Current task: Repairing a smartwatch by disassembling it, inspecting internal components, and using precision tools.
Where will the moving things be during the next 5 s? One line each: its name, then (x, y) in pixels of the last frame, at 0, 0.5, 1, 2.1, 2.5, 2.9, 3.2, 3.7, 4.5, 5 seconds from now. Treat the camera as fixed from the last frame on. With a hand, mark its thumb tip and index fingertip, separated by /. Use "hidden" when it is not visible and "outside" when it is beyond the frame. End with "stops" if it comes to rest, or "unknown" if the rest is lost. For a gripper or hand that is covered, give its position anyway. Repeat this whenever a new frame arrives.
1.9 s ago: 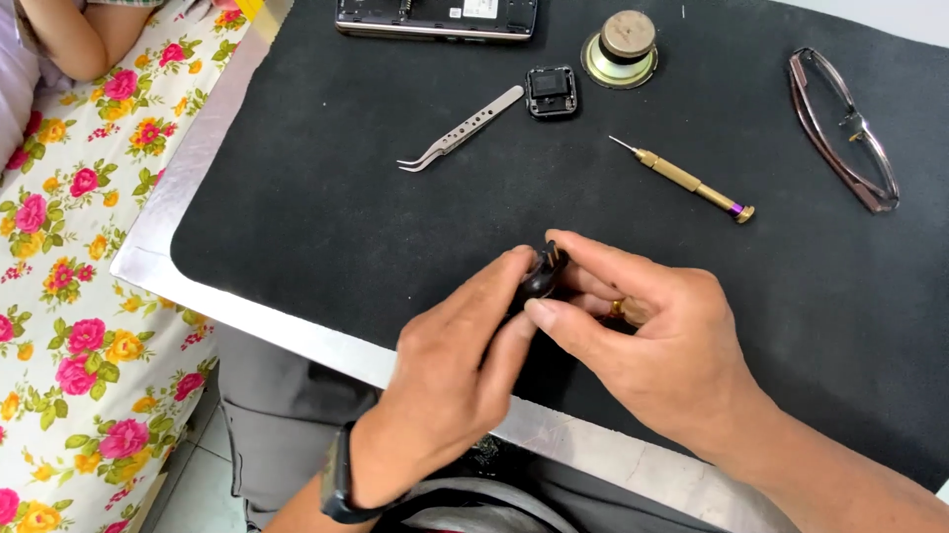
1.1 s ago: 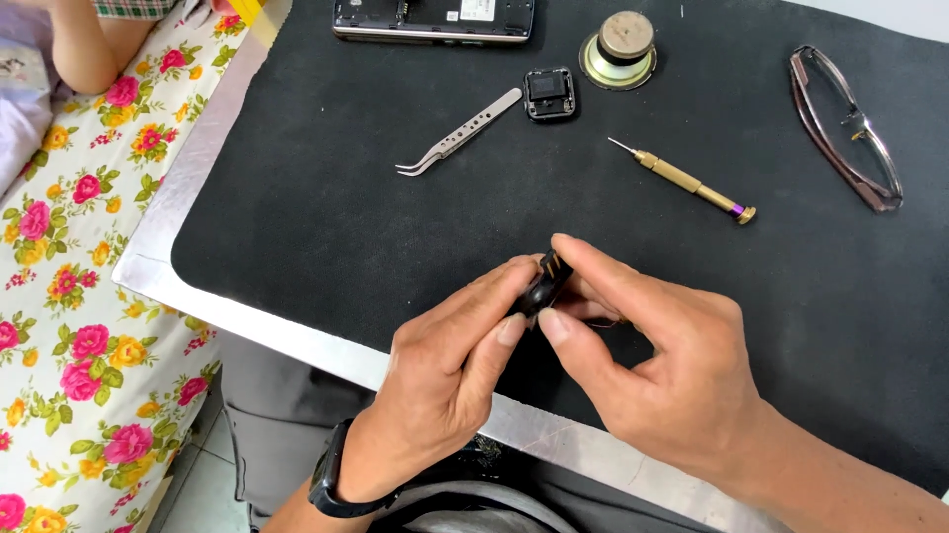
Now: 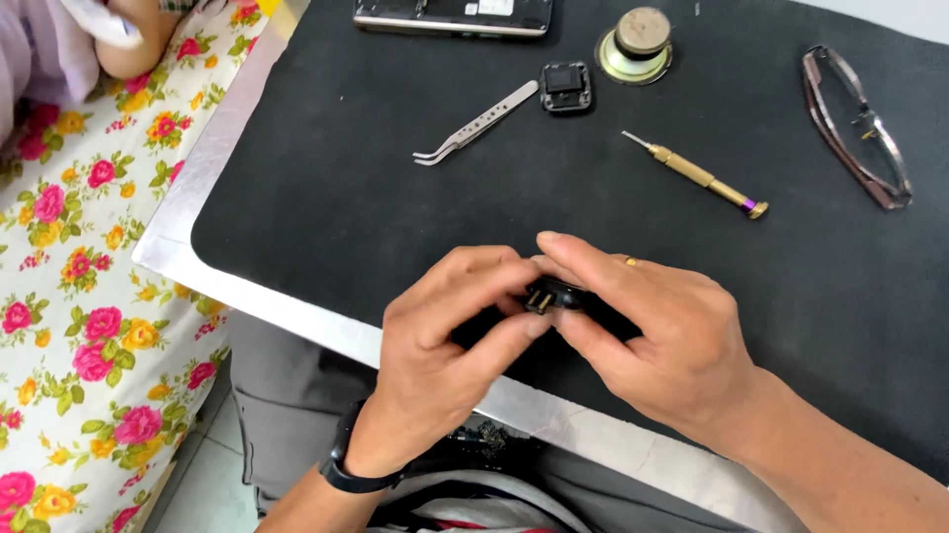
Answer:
black smartwatch body: (560, 295) (567, 296) (570, 295) (561, 297) (550, 293) (553, 276) (565, 290) (529, 309) (553, 295) (545, 288)
left hand: (542, 310)/(544, 270) (527, 305)/(527, 289) (522, 296)/(519, 296) (565, 323)/(528, 304) (533, 314)/(523, 297) (505, 273)/(536, 290) (523, 287)/(527, 316) (531, 303)/(524, 351) (514, 309)/(524, 253) (541, 330)/(532, 270)
right hand: (569, 291)/(557, 248) (545, 306)/(550, 277) (549, 315)/(538, 270) (574, 281)/(555, 263) (574, 284)/(553, 261) (566, 282)/(587, 264) (545, 290)/(579, 251) (536, 334)/(549, 272) (554, 301)/(556, 252) (550, 302)/(545, 249)

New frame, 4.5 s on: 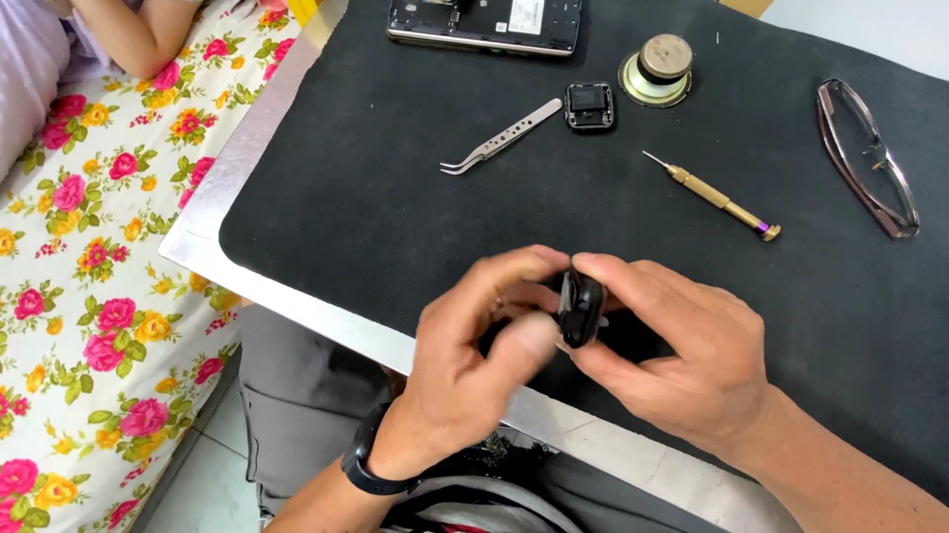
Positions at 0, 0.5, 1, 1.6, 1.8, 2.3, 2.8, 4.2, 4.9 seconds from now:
black smartwatch body: (580, 306) (572, 299) (568, 286) (575, 295) (578, 297) (578, 284) (571, 288) (563, 281) (572, 282)
left hand: (543, 319)/(554, 265) (569, 340)/(562, 281) (572, 319)/(578, 277) (553, 303)/(557, 287) (559, 300)/(564, 290) (559, 309)/(556, 289) (554, 310)/(563, 297) (530, 277)/(573, 257) (555, 299)/(572, 258)
right hand: (578, 313)/(584, 265) (574, 313)/(574, 261) (592, 298)/(571, 258) (602, 303)/(568, 252) (608, 311)/(573, 255) (597, 339)/(578, 236) (589, 334)/(574, 244) (584, 300)/(575, 253) (590, 298)/(574, 245)

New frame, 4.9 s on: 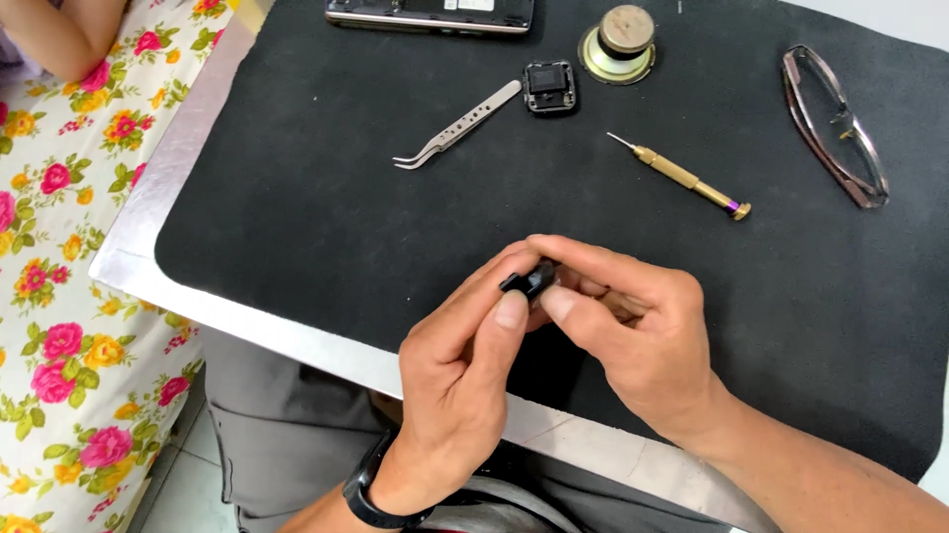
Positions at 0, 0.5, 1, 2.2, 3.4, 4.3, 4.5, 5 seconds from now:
black smartwatch body: (532, 281) (525, 284) (541, 276) (537, 286) (513, 285) (503, 253) (479, 275) (460, 270)
gold precision screwdriver: (685, 179) (685, 179) (685, 179) (685, 179) (685, 179) (749, 189) (709, 198) (696, 293)
left hand: (513, 304)/(531, 256) (494, 293)/(506, 264) (514, 293)/(527, 255) (507, 298)/(542, 254) (521, 295)/(529, 257) (513, 284)/(509, 215) (468, 283)/(496, 247) (489, 300)/(461, 237)
right hand: (554, 295)/(533, 241) (531, 309)/(509, 260) (546, 303)/(528, 249) (546, 304)/(533, 256) (543, 304)/(528, 246) (762, 186)/(745, 198) (664, 206)/(666, 216) (597, 280)/(603, 269)

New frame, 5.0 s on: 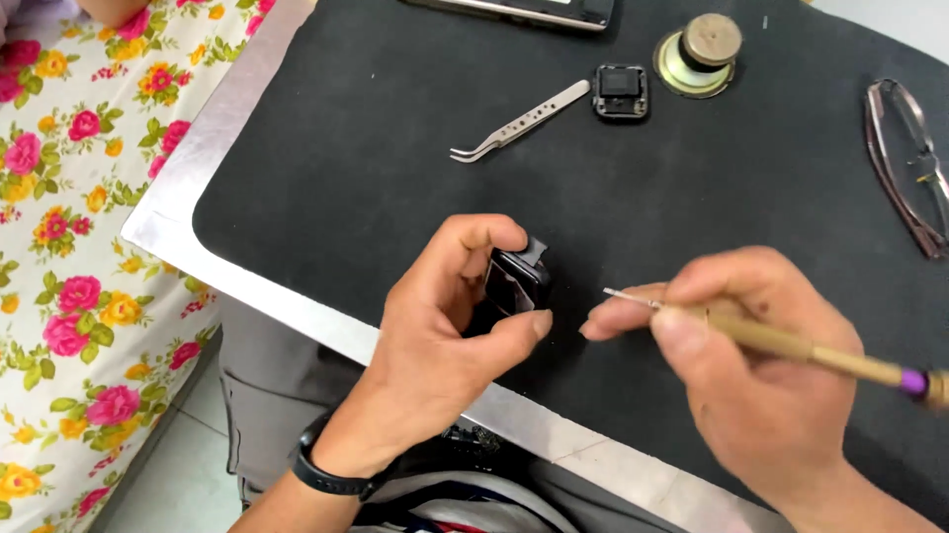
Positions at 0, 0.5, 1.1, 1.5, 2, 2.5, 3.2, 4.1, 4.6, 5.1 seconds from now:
black smartwatch body: (517, 281) (544, 301) (541, 301) (535, 304) (536, 305) (533, 310) (514, 285) (529, 286) (544, 283) (542, 280)
gold precision screwdriver: (786, 345) (752, 379) (730, 401) (693, 441) (714, 416) (718, 408) (714, 389) (706, 399) (734, 371) (720, 360)
left hand: (543, 316)/(524, 248) (574, 333)/(546, 265) (568, 332)/(563, 257) (548, 333)/(557, 270) (558, 331)/(559, 274) (547, 335)/(562, 282) (552, 323)/(540, 239) (548, 314)/(547, 218) (517, 273)/(545, 211) (514, 270)/(543, 209)
right hand: (665, 312)/(674, 301) (627, 340)/(635, 327) (609, 350)/(617, 336) (590, 355)/(602, 355) (594, 347)/(600, 344) (597, 347)/(597, 342) (644, 327)/(632, 304) (629, 342)/(621, 326) (645, 309)/(639, 289) (637, 306)/(626, 290)

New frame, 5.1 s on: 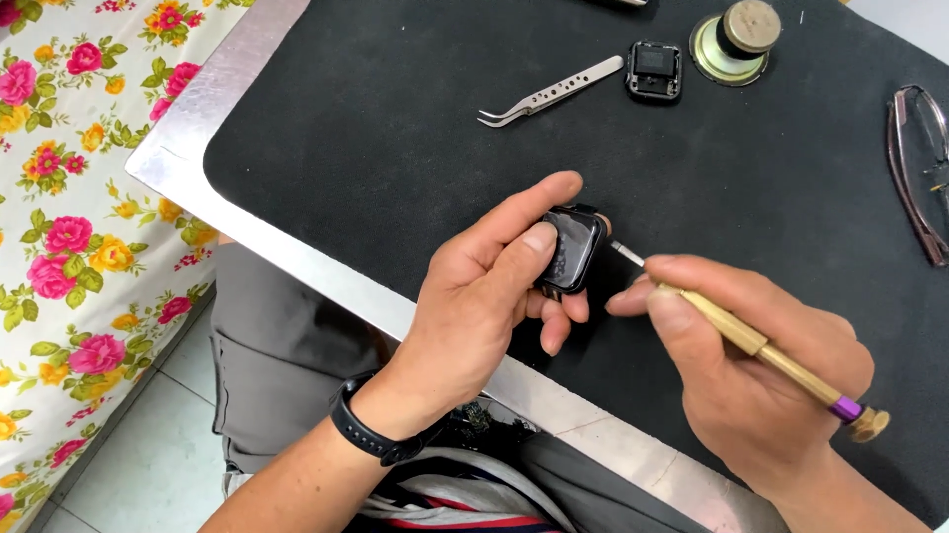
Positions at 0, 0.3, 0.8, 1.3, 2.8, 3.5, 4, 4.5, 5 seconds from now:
black smartwatch body: (569, 249) (572, 255) (573, 265) (586, 275) (635, 308) (626, 306) (628, 281) (630, 262) (651, 267)
gold precision screwdriver: (746, 338) (714, 220) (727, 220) stops
left hand: (546, 234)/(574, 178) (551, 237)/(587, 183) (549, 241)/(583, 207) (566, 242)/(601, 214) (622, 303)/(627, 280) (586, 288)/(592, 287) (598, 288)/(602, 235) (621, 309)/(605, 288) (652, 318)/(649, 303)
right hand: (667, 279)/(656, 262) (756, 207)/(716, 184) (581, 308)/(623, 223) (559, 316)/(625, 235) (625, 330)/(628, 261) (629, 349)/(629, 266) (659, 312)/(657, 242) (652, 291)/(645, 217) (669, 289)/(651, 209)

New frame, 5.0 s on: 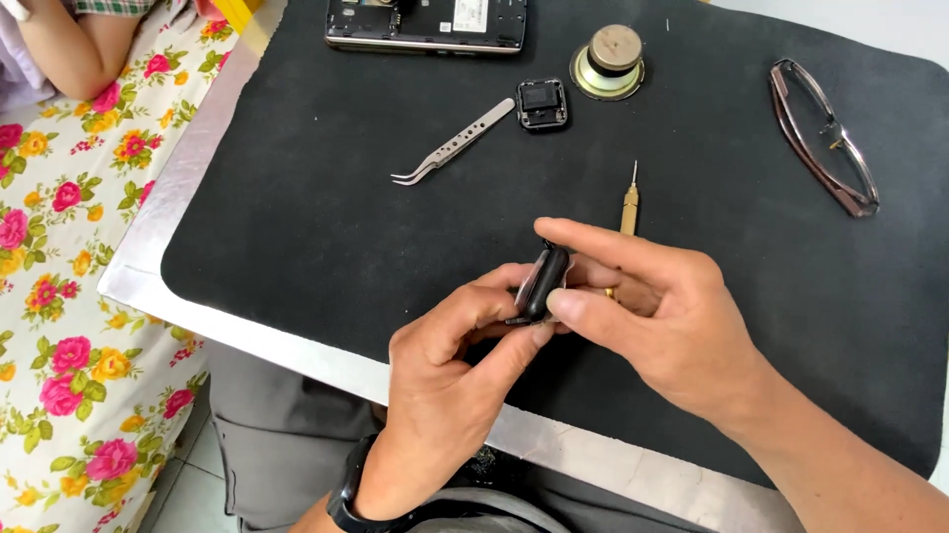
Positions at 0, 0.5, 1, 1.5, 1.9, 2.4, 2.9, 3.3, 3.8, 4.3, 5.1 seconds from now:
black smartwatch body: (541, 283) (519, 281) (532, 300) (527, 298) (523, 311) (519, 331) (518, 331) (517, 311) (509, 304) (522, 295) (534, 327)
left hand: (548, 329)/(540, 317) (498, 309)/(492, 242) (512, 302)/(518, 285) (515, 326)/(513, 284) (512, 333)/(503, 304) (479, 338)/(506, 361) (500, 333)/(501, 307) (518, 338)/(516, 258) (508, 326)/(524, 309) (483, 296)/(534, 296) (508, 339)/(517, 304)
right hand: (563, 298)/(538, 229) (566, 293)/(553, 258) (544, 314)/(541, 293) (551, 317)/(545, 292) (560, 301)/(550, 293) (573, 321)/(570, 324) (568, 342)/(566, 327) (563, 325)/(552, 266) (553, 321)/(544, 254) (566, 301)/(541, 256) (551, 309)/(545, 284)

